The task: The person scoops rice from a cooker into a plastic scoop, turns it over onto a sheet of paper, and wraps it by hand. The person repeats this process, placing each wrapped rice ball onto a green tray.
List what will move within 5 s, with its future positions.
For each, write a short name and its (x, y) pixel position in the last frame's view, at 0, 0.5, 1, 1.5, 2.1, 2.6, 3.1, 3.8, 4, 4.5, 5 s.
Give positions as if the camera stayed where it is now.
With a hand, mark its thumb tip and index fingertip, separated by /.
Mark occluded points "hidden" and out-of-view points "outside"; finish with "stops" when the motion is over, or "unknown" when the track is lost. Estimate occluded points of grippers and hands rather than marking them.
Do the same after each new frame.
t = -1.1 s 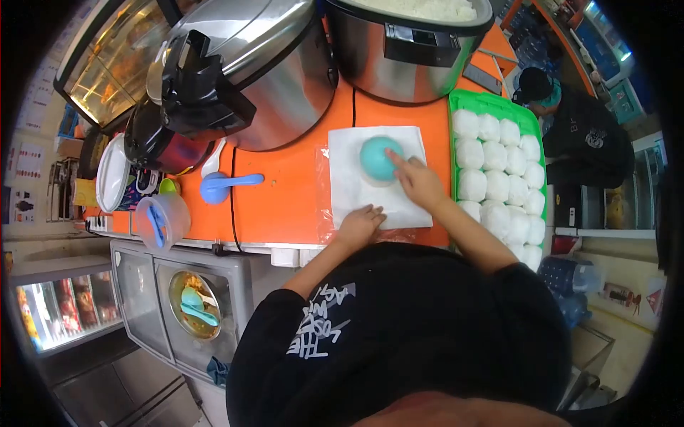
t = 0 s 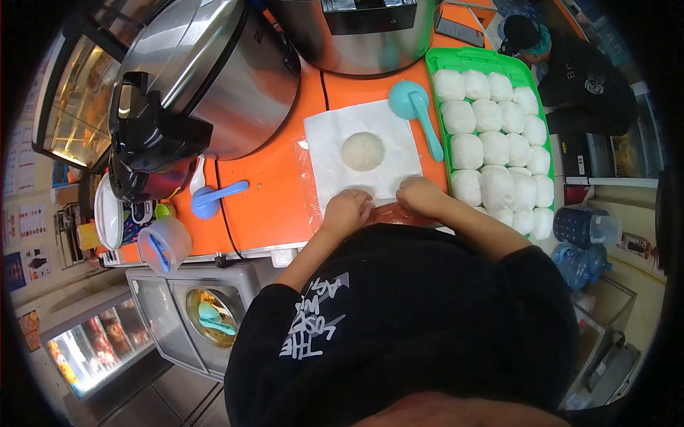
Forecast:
white wrapping paper sheet: (363, 156) (362, 156) (361, 157) (338, 130) (351, 154) (362, 157) (361, 154) (387, 159) (425, 158) (523, 155) (522, 155)
white rice ball: (362, 152) (362, 152) (362, 152) hidden hidden (364, 157) (362, 155) (386, 161) (422, 158) (522, 154) (522, 155)
left hand: (370, 206)/(367, 197) (338, 196)/(334, 187) (321, 169)/(318, 176) (322, 133)/(316, 130) (316, 169)/(313, 158) (344, 172)/(338, 160) (343, 160)/(341, 155) (371, 168)/(364, 152) (411, 169)/(407, 151) (403, 185)/(406, 167) (431, 192)/(432, 180)
right hand: (403, 200)/(405, 196) (404, 182)/(405, 180) (392, 144)/(398, 140) (361, 126)/(343, 111) (367, 163)/(350, 146) (392, 161)/(395, 148) (386, 159)/(382, 151) (415, 142)/(372, 139) (449, 138)/(414, 134) (522, 153)/(534, 153) (525, 242)/(512, 233)

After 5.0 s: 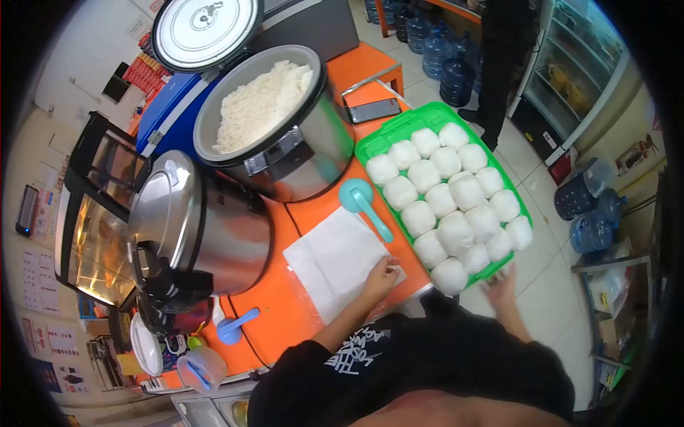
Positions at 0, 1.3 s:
left hand: (399, 267)/(398, 256) (262, 158)/(227, 160)
right hand: (514, 257)/(501, 256) (285, 1)/(293, 9)

